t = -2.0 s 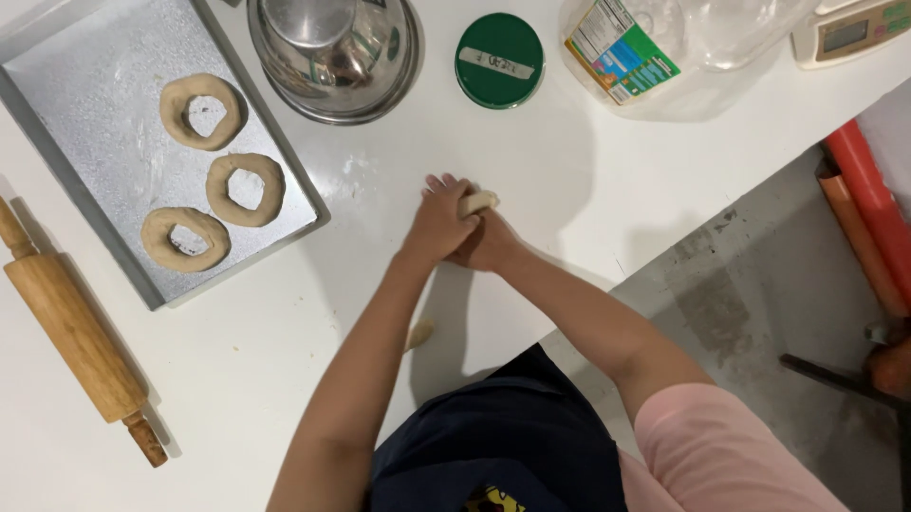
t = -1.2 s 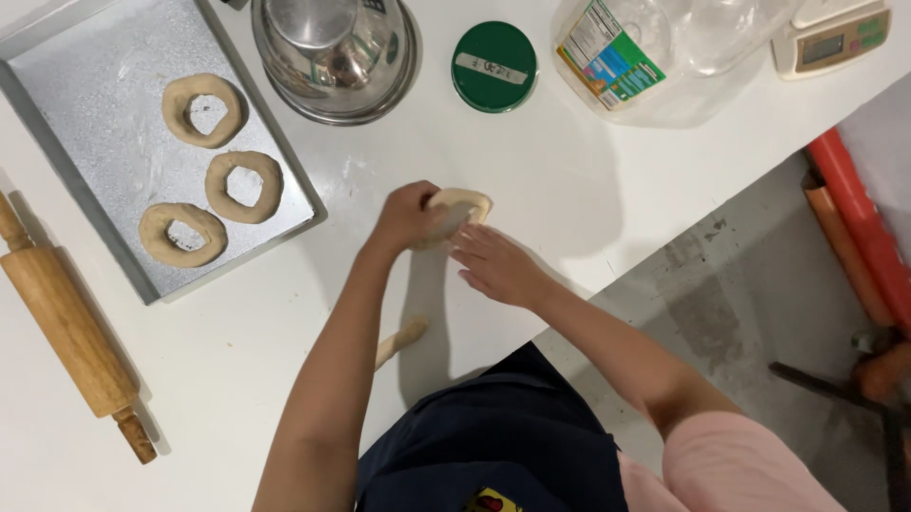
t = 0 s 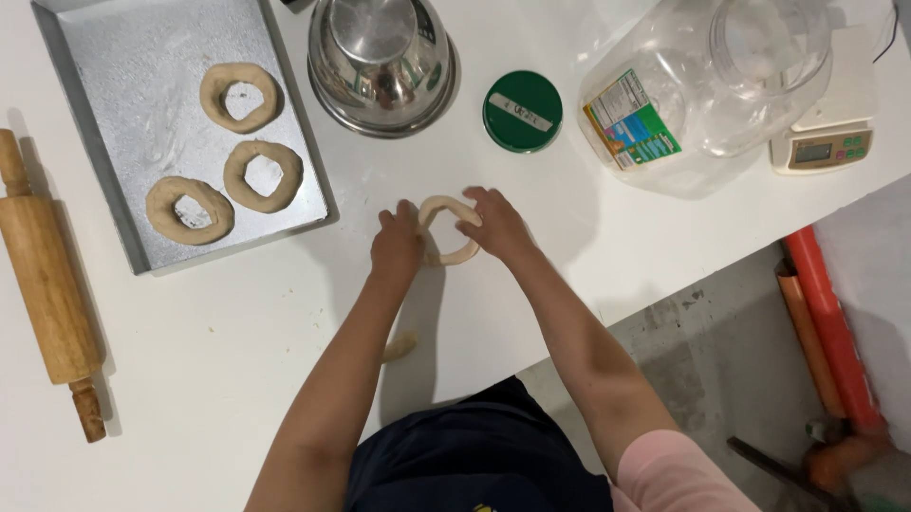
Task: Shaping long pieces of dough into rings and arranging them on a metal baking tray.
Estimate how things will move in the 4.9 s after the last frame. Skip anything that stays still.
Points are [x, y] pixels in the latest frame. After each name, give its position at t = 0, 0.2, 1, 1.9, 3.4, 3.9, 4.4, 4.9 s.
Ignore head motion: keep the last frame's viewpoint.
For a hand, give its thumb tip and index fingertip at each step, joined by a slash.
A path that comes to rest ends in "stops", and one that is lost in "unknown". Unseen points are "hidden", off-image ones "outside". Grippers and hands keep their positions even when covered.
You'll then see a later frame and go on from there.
dough ring: [447, 230] [447, 230] [451, 226] [452, 263] [448, 252] [412, 268] [185, 198] [102, 119]
left hand: [419, 231]/[408, 203] [424, 232]/[419, 199] [411, 229]/[395, 212] [431, 238]/[432, 248] [427, 250]/[425, 239] [395, 249]/[398, 242] [142, 198]/[151, 179] [89, 143]/[43, 106]
right hand: [463, 228]/[465, 201] [449, 219]/[448, 199] [474, 232]/[496, 223] [469, 239]/[468, 253] [474, 250]/[467, 244] [418, 255]/[419, 250] [190, 179]/[186, 169] [118, 93]/[90, 73]

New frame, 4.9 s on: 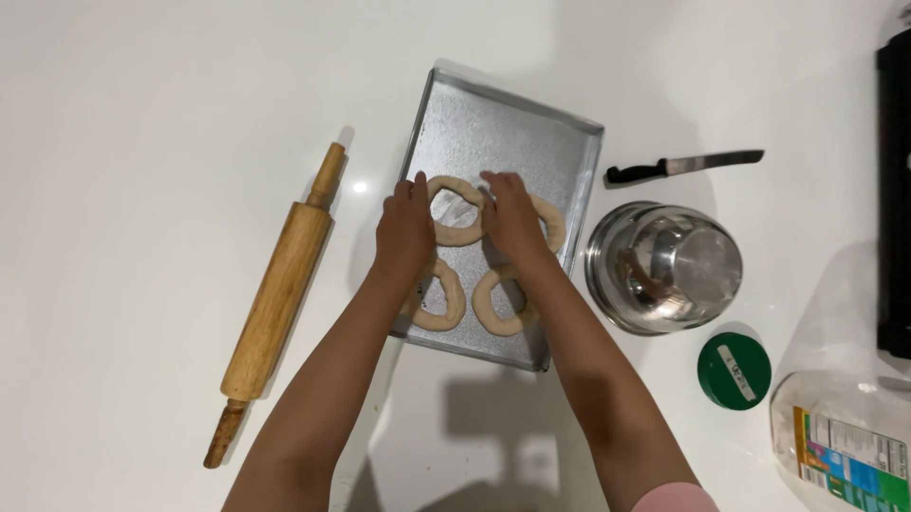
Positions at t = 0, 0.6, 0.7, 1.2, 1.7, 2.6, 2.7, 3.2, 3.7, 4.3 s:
dough ring: [454, 210] [456, 208] [457, 211] [457, 221] [457, 245] [463, 239] [461, 239] [450, 232] [448, 227] [436, 236]
left hand: [426, 219]/[420, 174] [445, 203]/[433, 176] [437, 203]/[439, 178] [436, 214]/[440, 189] [441, 226]/[437, 207] [455, 275]/[455, 263] [454, 274]/[450, 265] [431, 229]/[431, 208] [435, 217]/[424, 205] [415, 431]/[419, 414]
right hand: [484, 201]/[477, 175] [464, 188]/[461, 165] [466, 197]/[458, 174] [467, 210]/[460, 184] [455, 222]/[458, 208] [484, 266]/[487, 242] [483, 263]/[488, 237] [465, 236]/[475, 207] [463, 223]/[465, 198] [549, 452]/[543, 437]

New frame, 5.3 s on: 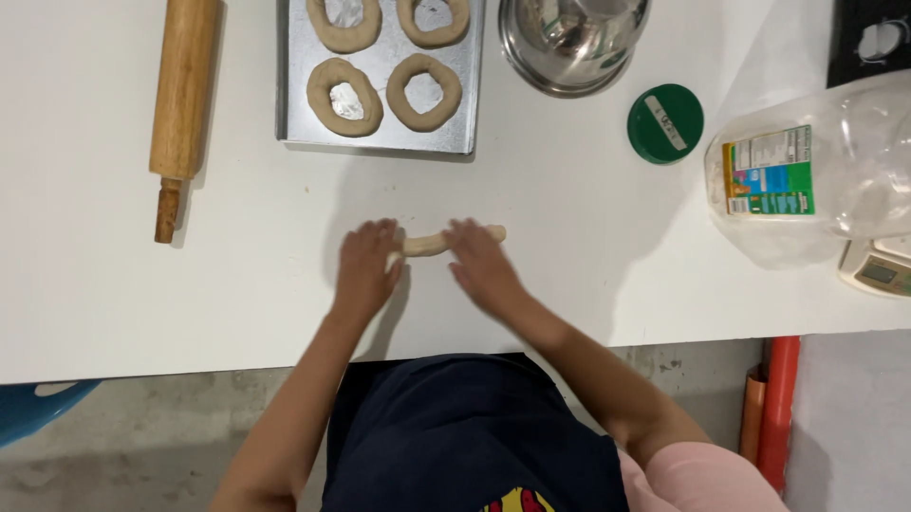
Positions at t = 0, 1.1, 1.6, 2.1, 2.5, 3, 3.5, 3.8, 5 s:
long piece of dough: [426, 245] [419, 257] [416, 252] [420, 236] [432, 236] [439, 236] [449, 228] [447, 227] [531, 225]
left hand: [396, 266]/[393, 228] [355, 270]/[353, 255] [368, 216]/[370, 207] [410, 222]/[409, 198] [421, 223]/[432, 207] [437, 231]/[434, 217] [437, 231]/[434, 219] [434, 247]/[440, 228] [520, 239]/[511, 218]
right hand: [452, 268]/[447, 233] [476, 251]/[485, 231] [465, 219]/[473, 197] [428, 239]/[426, 216] [442, 235]/[440, 223] [446, 256]/[438, 244] [454, 230]/[432, 234] [449, 220]/[433, 217] [478, 253]/[488, 232]

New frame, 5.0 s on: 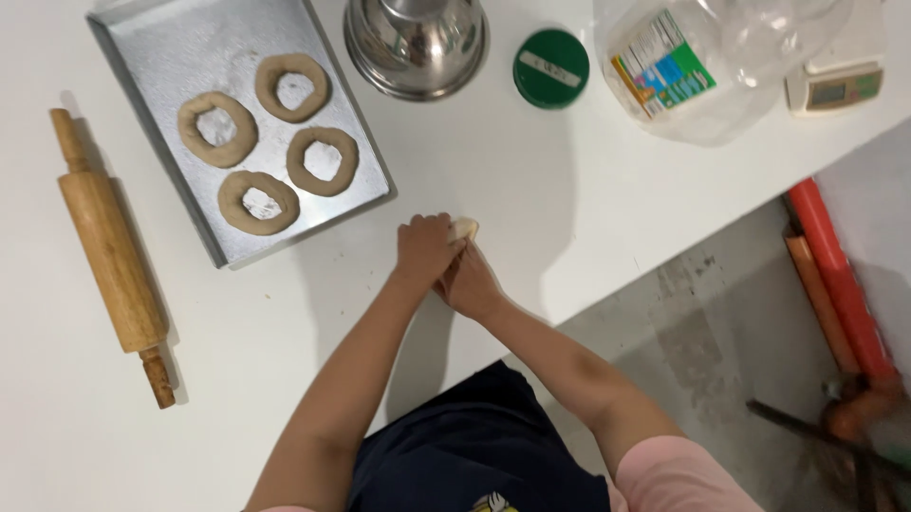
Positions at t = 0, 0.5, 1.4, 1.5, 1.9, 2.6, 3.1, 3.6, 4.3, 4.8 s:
long piece of dough: [460, 232] [458, 239] [462, 227] [465, 226] [459, 223] [457, 213] [439, 214] [462, 219] [436, 235] [434, 238]
left hand: [462, 245]/[445, 229] [463, 252]/[452, 227] [465, 244]/[457, 218] [468, 233]/[456, 210] [458, 235]/[452, 210] [440, 218]/[444, 193] [425, 283]/[424, 250] [451, 226]/[446, 202] [409, 243]/[410, 228] [413, 254]/[406, 225]
right hand: [430, 277]/[429, 254] [419, 264]/[419, 223] [400, 250]/[420, 209] [418, 259]/[428, 234] [421, 247]/[424, 200] [445, 271]/[446, 236] [436, 268]/[432, 233] [429, 263]/[425, 237] [398, 257]/[402, 213] [425, 286]/[415, 266]

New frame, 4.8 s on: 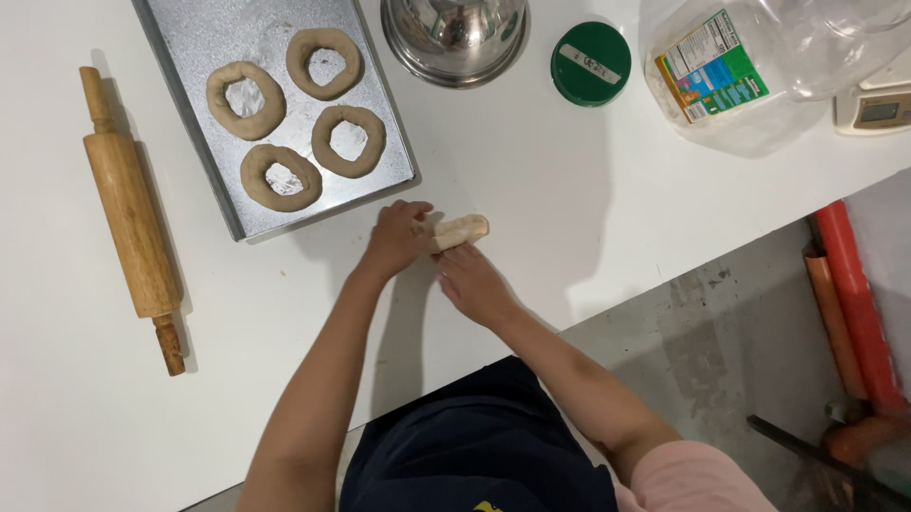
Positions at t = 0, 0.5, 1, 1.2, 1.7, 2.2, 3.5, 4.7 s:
long piece of dough: [455, 233] [444, 241] [448, 260] [442, 261] [439, 261] [439, 271] [276, 11] outside
left hand: [432, 248]/[428, 217] [415, 246]/[403, 217] [431, 256]/[420, 229] [417, 245]/[421, 236] [419, 246]/[416, 240] [415, 262]/[409, 252] outside outside
right hand: [441, 280]/[434, 259] [468, 257]/[462, 244] [454, 251]/[468, 222] [447, 249]/[441, 225] [439, 250]/[440, 221] [441, 259]/[438, 229] outside outside

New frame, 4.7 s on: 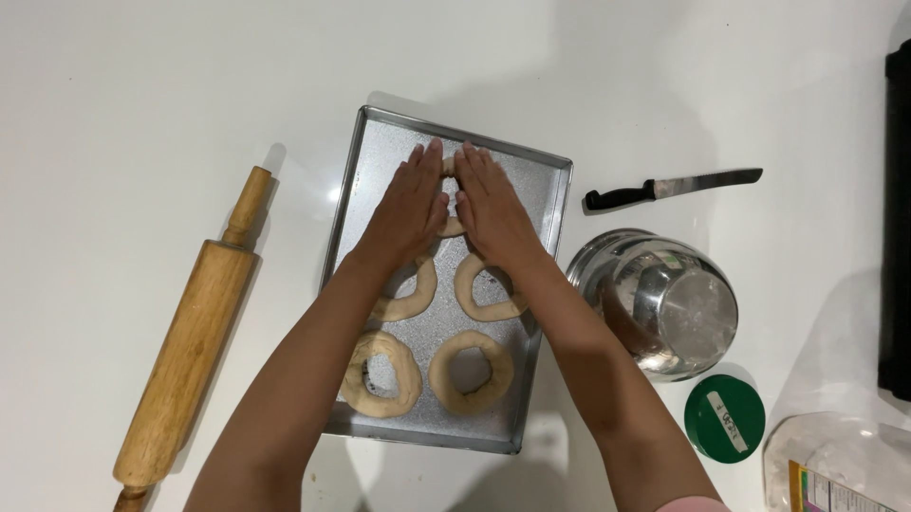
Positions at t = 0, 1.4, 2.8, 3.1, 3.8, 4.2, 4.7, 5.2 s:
dough ring: [403, 286] [403, 286] [403, 286] [403, 286] [397, 259] [391, 259] [389, 247] [401, 263]
dough ring: [491, 286] [491, 286] [494, 267] [495, 263] [485, 256] stops
left hand: [447, 197]/[442, 148] [440, 235]/[439, 200] [483, 280]/[478, 235] [476, 270]/[475, 234] [386, 252]/[367, 227] [377, 245]/[358, 239] [372, 260]/[349, 210] [325, 337]/[323, 323]
right hand: [460, 194]/[459, 151] [461, 223]/[460, 201] [498, 290]/[522, 252] [511, 275]/[524, 246] [410, 250]/[407, 218] [400, 236]/[401, 222] [404, 258]/[402, 223] [577, 420]/[569, 411]

